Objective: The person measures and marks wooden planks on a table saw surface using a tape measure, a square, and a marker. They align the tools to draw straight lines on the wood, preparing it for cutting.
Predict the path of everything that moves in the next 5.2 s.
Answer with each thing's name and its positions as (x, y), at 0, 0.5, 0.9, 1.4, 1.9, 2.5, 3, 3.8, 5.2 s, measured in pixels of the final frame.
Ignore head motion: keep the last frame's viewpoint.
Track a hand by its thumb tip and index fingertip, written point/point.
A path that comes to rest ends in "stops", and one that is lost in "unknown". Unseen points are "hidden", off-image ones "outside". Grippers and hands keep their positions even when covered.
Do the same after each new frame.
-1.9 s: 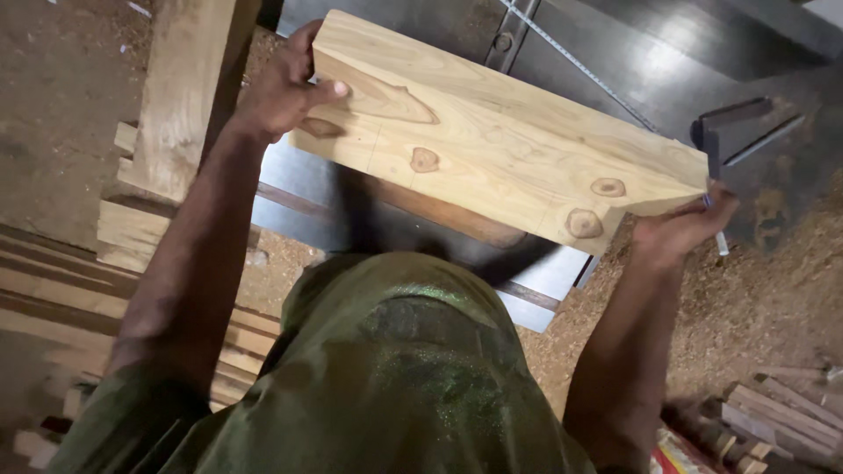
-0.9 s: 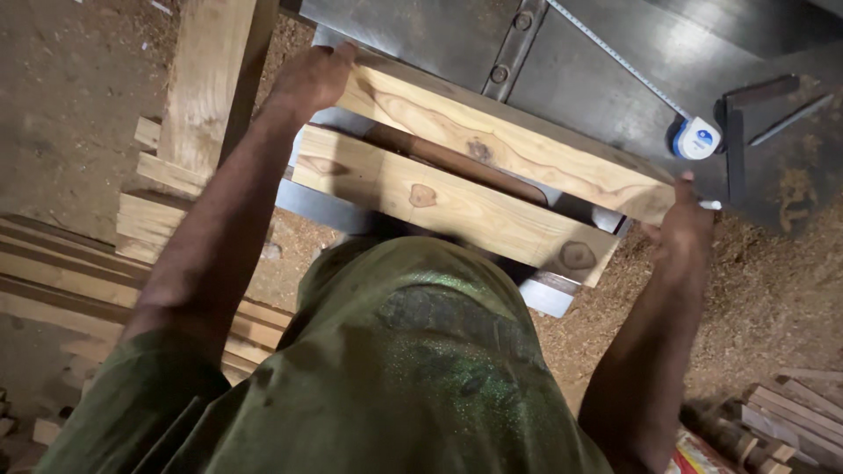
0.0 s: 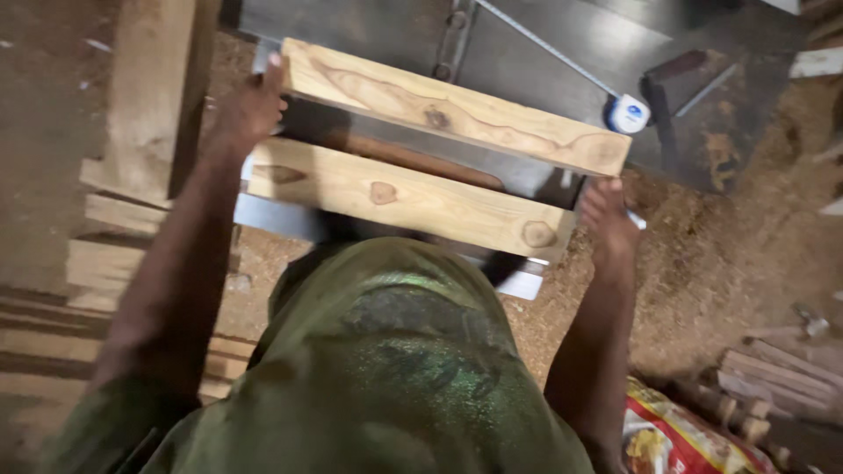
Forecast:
thick wooden plank with wavy grain: (454, 111) (463, 89) (463, 89) (463, 89) (463, 89) (460, 72) (461, 51) (521, 62) (481, 106)
wooden plank with three knots: (411, 200) (425, 177) (435, 178) (427, 174) (419, 170) (426, 160) (435, 165) (435, 165) (431, 193)
blue and white pen: (634, 219) (593, 236) (593, 239) (586, 226) (584, 250) (474, 77) (490, 76) (552, 101) (546, 250)
left hand: (273, 59)/(274, 92) (280, 128)/(277, 130) (288, 129)/(285, 129) (291, 183)/(265, 150) (298, 173)/(287, 144) (306, 174)/(267, 140) (326, 139)/(305, 109) (477, 114)/(494, 47) (445, 114)/(470, 71)
right hand: (615, 185)/(598, 190) (579, 212)/(573, 214) (579, 209)/(573, 207) (571, 198)/(563, 200) (568, 223)/(567, 218) (447, 104)/(472, 37) (458, 95)/(488, 34) (530, 76)/(535, 69) (547, 232)/(562, 225)

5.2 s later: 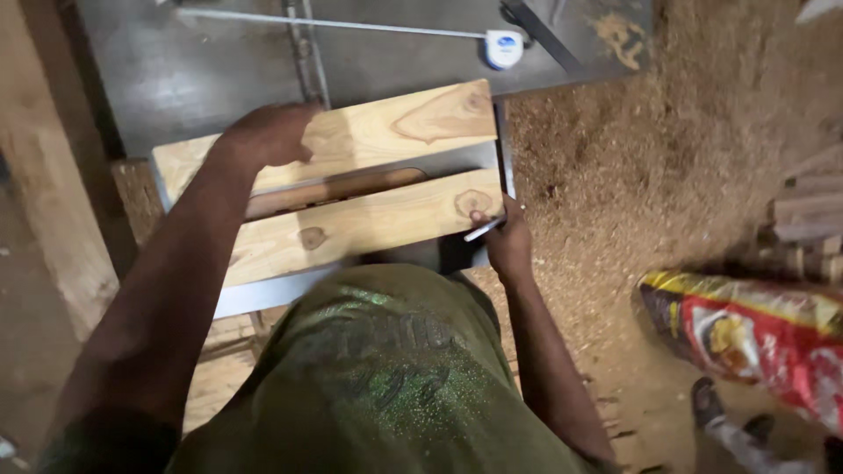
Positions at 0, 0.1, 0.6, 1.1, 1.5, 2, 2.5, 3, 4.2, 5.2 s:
thick wooden plank with wavy grain: (329, 140) (331, 138) (340, 147) (328, 157) stops
wooden plank with three knots: (358, 226) (358, 224) (332, 216) (315, 233) (323, 222) (324, 212) (321, 213) (312, 219) (317, 219) (325, 229)
blue and white pen: (483, 229) (485, 223) (473, 220) (465, 213) (467, 208) (476, 201) (476, 203) (474, 202) (470, 201) (504, 204)
left hand: (313, 160)/(317, 107) (320, 160)/(315, 109) (333, 152)/(316, 127) (171, 257)/(153, 255) (184, 236)/(176, 225) (184, 233)/(178, 215) (174, 229)/(167, 215) (164, 237)/(154, 224) (166, 242)/(159, 228) (427, 246)/(393, 184)
right hand: (473, 213)/(490, 195) (472, 212)/(494, 194) (454, 211)/(480, 183) (447, 206)/(463, 173) (457, 190)/(475, 164) (458, 189)/(476, 162) (456, 191)/(476, 166) (457, 190)/(475, 167) (457, 190)/(478, 167) (475, 210)/(493, 187)

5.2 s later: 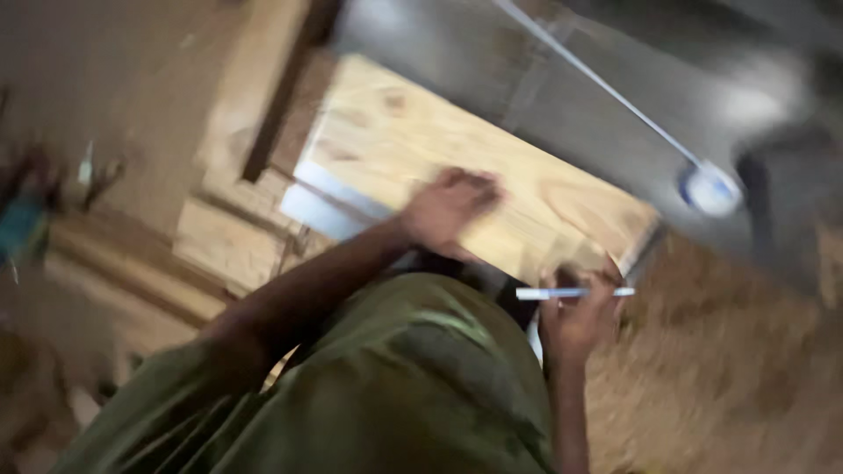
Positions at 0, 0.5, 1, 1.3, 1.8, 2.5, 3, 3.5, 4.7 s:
wooden plank with three knots: (415, 184) (415, 184) (415, 184) (415, 184) (467, 167) (488, 179) stops
blue and white pen: (572, 292) (600, 272) (620, 258) (591, 235) (568, 246) (537, 210) (538, 214) (556, 209) (509, 235)
left hand: (477, 267)/(496, 195) (511, 279)/(551, 214) (431, 165)/(425, 118) (381, 128)/(350, 79) (395, 113)/(365, 71) (490, 170)/(503, 110) (503, 165)/(516, 112) (474, 157)/(495, 110) (487, 180)/(497, 126)
right hand: (545, 277)/(574, 271) (535, 283)/(590, 244) (554, 279)/(613, 241) (533, 259)/(585, 212) (535, 246)/(588, 207) (522, 212)/(562, 180) (539, 211)/(556, 185) (540, 226)/(562, 204) (500, 227)/(529, 207)

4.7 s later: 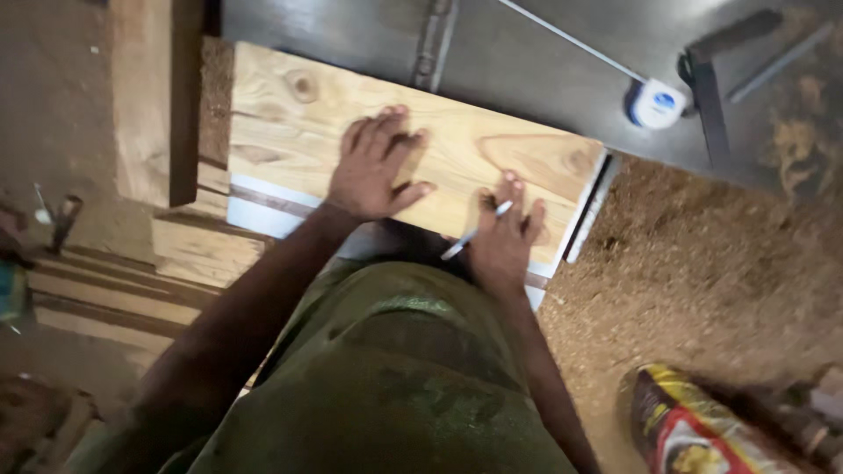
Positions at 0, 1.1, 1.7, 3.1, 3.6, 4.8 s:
thick wooden plank with wavy grain: (419, 125) (410, 132) (402, 98) (424, 121) (366, 117) (423, 113)
wooden plank with three knots: (428, 204) (410, 203) (394, 181) (425, 190) stops
blue and white pen: (474, 230) (592, 203) (593, 195) (638, 204) (392, 125) (677, 209)
left hand: (426, 189)/(415, 133) (293, 94)/(260, 87) (279, 66)/(252, 70) (276, 108)/(262, 91) (259, 103)/(246, 86) (261, 104)/(256, 64)
right hand: (463, 225)/(487, 196) (592, 178)/(612, 179) (599, 155)/(631, 169) (648, 177)/(653, 161) (357, 117)/(356, 110) (660, 175)/(659, 165)

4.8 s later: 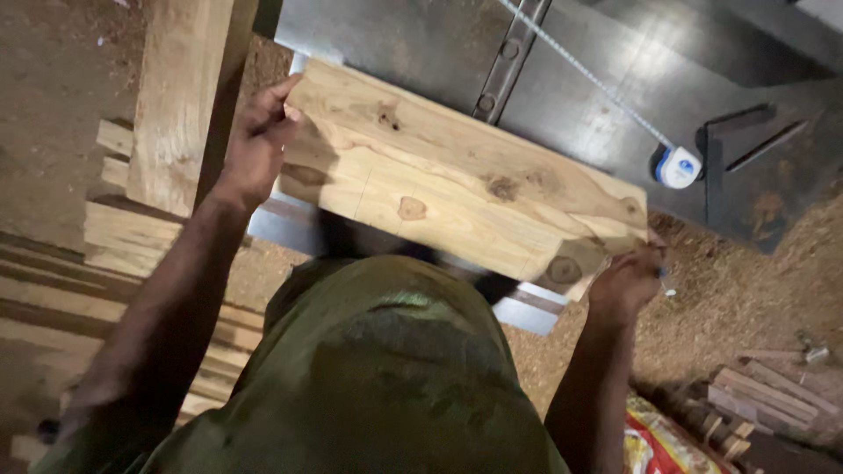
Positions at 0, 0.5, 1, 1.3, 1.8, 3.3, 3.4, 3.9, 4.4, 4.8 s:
wooden plank with three knots: (437, 221) (437, 221) (437, 221) (437, 221) (429, 209) (432, 191) (429, 187) (417, 182) stops
blue and white pen: (657, 271) (662, 255) (648, 233) (610, 239) (580, 280) (570, 267) (571, 263) (569, 270) (558, 268) (556, 269)
left hand: (302, 112)/(304, 67) (298, 93)/(293, 67) (316, 36)/(299, 68) (323, 76)/(297, 94) (309, 136)/(301, 123) (304, 127)/(300, 120) (296, 127)/(288, 124) (270, 123)/(261, 117) (264, 114)/(250, 112) (272, 114)/(268, 100)
right hand: (647, 241)/(645, 232) (641, 225)/(647, 225) (648, 198)/(635, 201) (607, 211)/(606, 211) (581, 254)/(582, 250) (580, 246)/(588, 230) (578, 243)/(583, 226) (560, 253)/(592, 235) (557, 254)/(583, 233) (553, 255)/(581, 236)

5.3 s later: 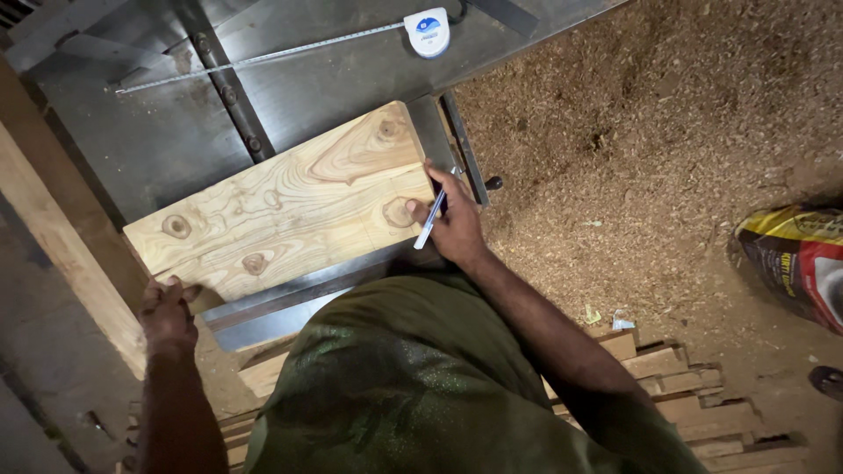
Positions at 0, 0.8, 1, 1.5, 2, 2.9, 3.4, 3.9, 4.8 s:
blue and white pen: (432, 215) (458, 203) (453, 208) (442, 207) (467, 173) (521, 148) (494, 238) (485, 233) (470, 254)
dark metal try square: (503, 15) (503, 15) (503, 15) (503, 15) (503, 15) (414, 82) (411, 193) (437, 174) (432, 183)
left hand: (175, 276)/(172, 271) (373, 246)/(339, 201) (373, 246)/(342, 200) (372, 245)/(345, 200) (371, 250)/(350, 197) (338, 199)/(330, 162) (417, 243)/(410, 208) (421, 259)/(438, 197) (424, 261)/(440, 208)
right hand: (411, 205)/(430, 166) (441, 191)/(444, 179) (431, 191)/(438, 180) (426, 196)/(441, 177) (449, 152)/(473, 152) (489, 111)/(482, 106) (449, 213)/(448, 208) (444, 221)/(449, 221) (448, 234)/(450, 212)

